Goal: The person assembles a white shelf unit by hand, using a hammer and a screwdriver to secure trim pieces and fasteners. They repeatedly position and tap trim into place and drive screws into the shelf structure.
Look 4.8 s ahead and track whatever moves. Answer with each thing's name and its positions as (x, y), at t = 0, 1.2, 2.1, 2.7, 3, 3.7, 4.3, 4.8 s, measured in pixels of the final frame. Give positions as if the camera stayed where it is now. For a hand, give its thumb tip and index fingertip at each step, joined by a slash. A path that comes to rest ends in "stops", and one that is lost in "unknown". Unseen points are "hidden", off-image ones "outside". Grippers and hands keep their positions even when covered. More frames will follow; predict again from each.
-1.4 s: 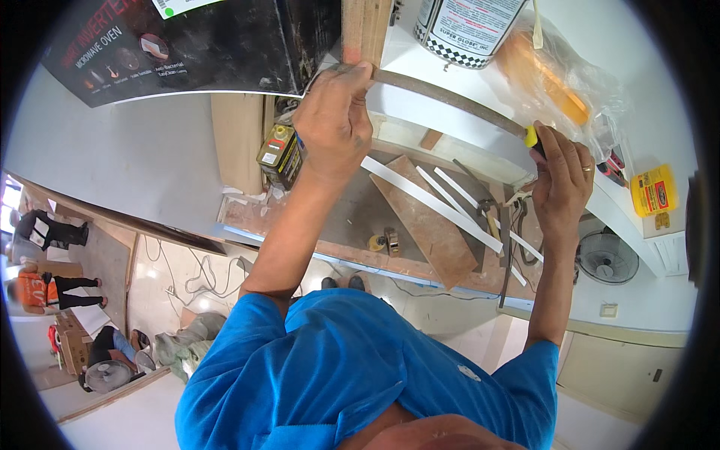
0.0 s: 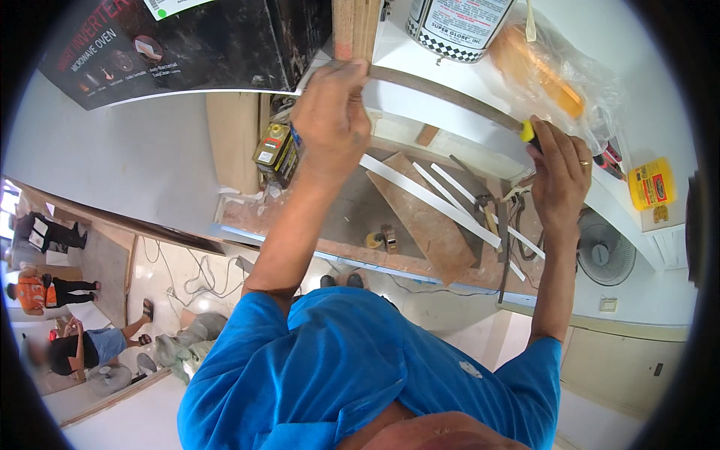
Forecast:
metal file with yellow and black handle: (464, 100) (455, 113) (459, 103) (459, 100) (460, 99) (466, 103) (464, 98) (458, 99)
right hand: (533, 149)/(535, 120) (528, 163)/(535, 137) (526, 154)/(527, 125) stops

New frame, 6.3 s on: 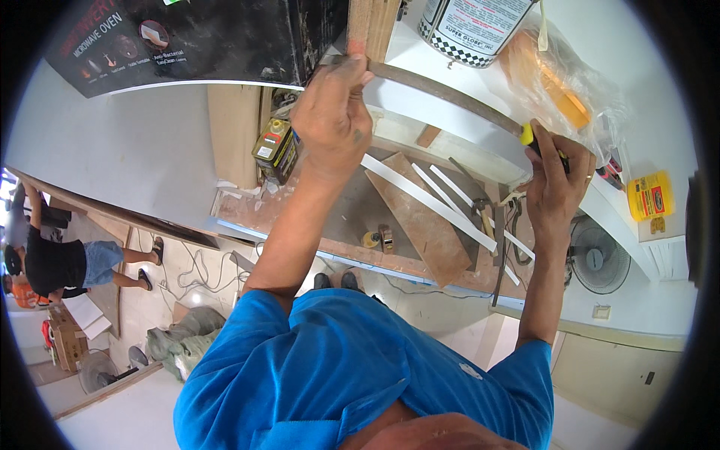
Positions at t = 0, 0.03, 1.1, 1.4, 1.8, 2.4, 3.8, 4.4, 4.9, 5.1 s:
metal file with yellow and black handle: (461, 98) (465, 101) (474, 106) (473, 104) (491, 129) (492, 205) (492, 146) (499, 118) (501, 94) (495, 93)
left hand: (349, 80)/(365, 62) (352, 80)/(368, 62) (354, 82)/(377, 58) (357, 82)/(376, 59) (387, 105)/(393, 82) (410, 122)/(410, 76) (361, 157)/(359, 140) (438, 174)/(444, 138) (467, 91)/(489, 76) (458, 92)/(484, 79)
right hand: (534, 157)/(534, 126) (535, 157)/(536, 128) (538, 160)/(539, 130) (537, 159)/(540, 130) (551, 183)/(558, 157) (522, 256)/(531, 239) (537, 208)/(545, 188) (552, 184)/(564, 165) (553, 139)/(565, 125) (542, 142)/(554, 121)

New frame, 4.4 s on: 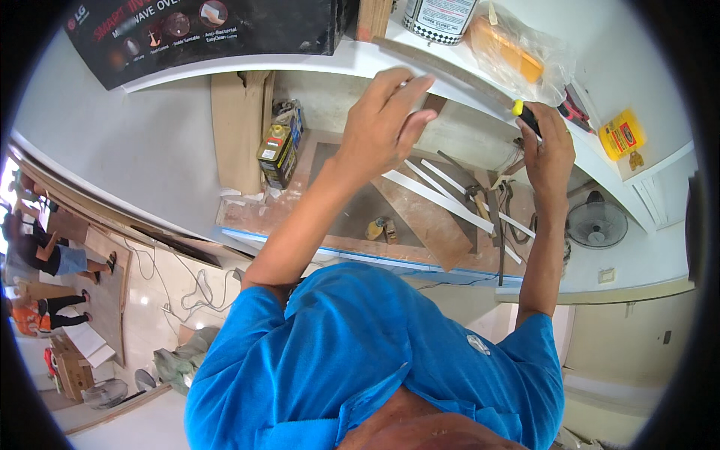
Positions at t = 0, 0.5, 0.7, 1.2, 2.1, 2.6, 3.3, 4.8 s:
metal file with yellow and black handle: (470, 79) (468, 59) (463, 59) (460, 62) (448, 57) (466, 62) (450, 58) (457, 62)
left hand: (430, 113)/(430, 80) (442, 59)/(455, 44) (435, 61)/(452, 47) (435, 60)/(443, 49) (415, 56)/(424, 44) (430, 61)/(440, 52) (420, 59)/(426, 50) (426, 68)/(434, 56)
right hand: (523, 122)/(528, 103) (517, 90)/(522, 75) (507, 92)/(512, 73) (508, 92)/(506, 74) (501, 82)/(498, 65) (516, 86)/(516, 72) (505, 85)/(504, 71) (508, 88)/(507, 74)

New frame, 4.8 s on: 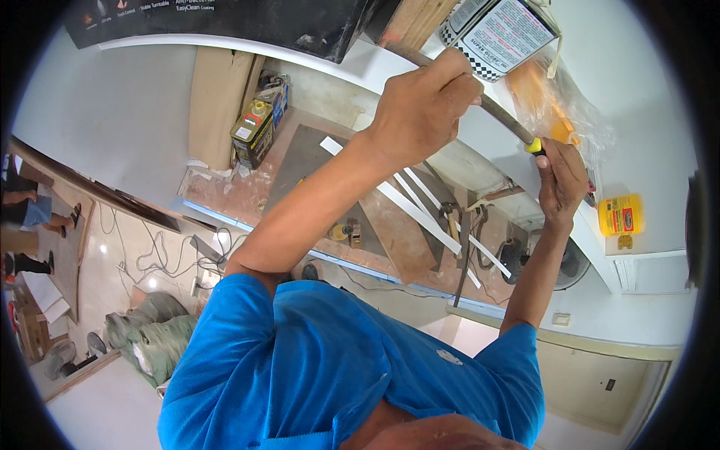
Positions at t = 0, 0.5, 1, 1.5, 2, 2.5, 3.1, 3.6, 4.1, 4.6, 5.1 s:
metal file with yellow and black handle: (491, 105) (477, 97) (483, 104) (467, 184) (559, 195) (575, 228) (404, 168) (275, 194) (262, 217) (293, 217) (281, 225)
left hand: (452, 100)/(470, 92) (433, 84)/(457, 78) (440, 90)/(458, 86) (402, 130)/(396, 93) (436, 141)/(438, 79) (405, 168)/(416, 132) (426, 238)/(426, 218) (277, 232)/(278, 237) (259, 244)/(257, 254) (281, 244)/(272, 252) (270, 250)/(264, 256)
right hand: (534, 151)/(539, 135) (524, 149)/(532, 129) (525, 155)/(533, 134) (515, 229)/(523, 210) (550, 267)/(550, 253) (554, 278)/(550, 261) (397, 254)/(396, 240) (381, 105)/(391, 69) (411, 82)/(433, 63) (394, 42)/(426, 48) (448, 77)/(453, 70)

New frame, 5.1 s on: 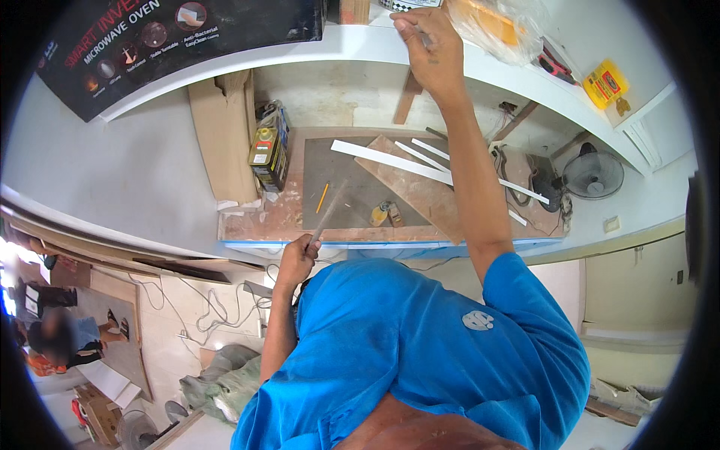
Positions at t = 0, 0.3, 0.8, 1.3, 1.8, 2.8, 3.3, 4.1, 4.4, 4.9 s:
metal file with yellow and black handle: (322, 224) (324, 222) (331, 225) (333, 221) (327, 198) stops
red and black utility knife: (555, 66) (555, 66) (555, 66) (555, 66) (555, 66) (555, 66) (560, 97) (421, 192) (423, 198) (411, 198)
left hand: (320, 242)/(315, 250) (315, 240)/(313, 244) (328, 238)/(322, 241) (333, 232)/(328, 232) (326, 206)/(318, 200) (310, 254)/(313, 252) (295, 294)/(294, 296) (392, 179)/(398, 171) (402, 188)/(408, 181) (396, 199)/(402, 198)
right hand: (396, 25)/(397, 20) (403, 131)/(397, 123) (438, 275)/(432, 266) (433, 297)/(428, 290) (441, 320)/(441, 315) (586, 78)/(594, 79) (555, 85)/(559, 89) (422, 186)/(409, 172) (430, 186)/(410, 180) (413, 190)/(399, 199)

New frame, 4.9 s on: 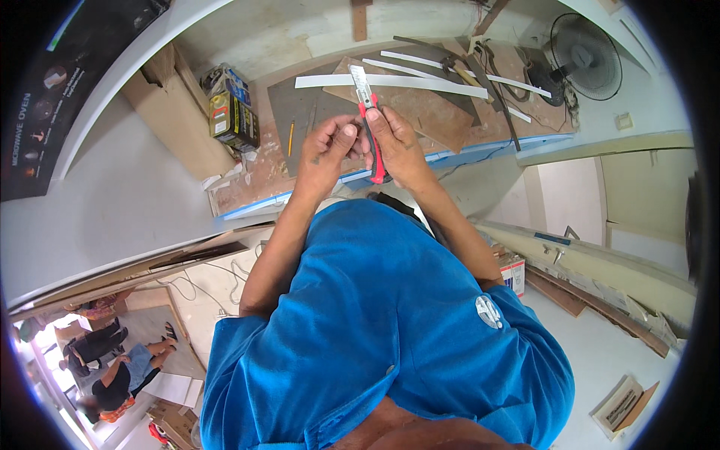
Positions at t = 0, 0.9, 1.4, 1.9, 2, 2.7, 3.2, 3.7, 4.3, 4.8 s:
red and black utility knife: (369, 121) (392, 125) (492, 170) (501, 138) (487, 156) (499, 232) (505, 215) (525, 133) (519, 25) outside
claw hammer with wooden handle: (464, 74) (464, 74) (464, 74) (464, 74) (464, 74) (458, 77) (461, 49) (467, 114) (432, 211) (406, 236)
left hand: (353, 127)/(363, 122) (345, 163)/(349, 166) (336, 174)/(338, 173) (425, 110)/(423, 110) (441, 104)/(440, 104) (452, 69)/(440, 64) (456, 43)/(448, 33) (453, 112)/(450, 102) (430, 206)/(418, 197) (405, 231)/(391, 223)
right hand: (370, 111)/(359, 124) (397, 112)/(382, 126) (498, 157)/(490, 158) (501, 137)/(498, 138) (489, 152)/(485, 154) (500, 229)/(498, 228) (506, 217)/(505, 213) (527, 134)/(522, 125) (517, 33)/(517, 15) outside

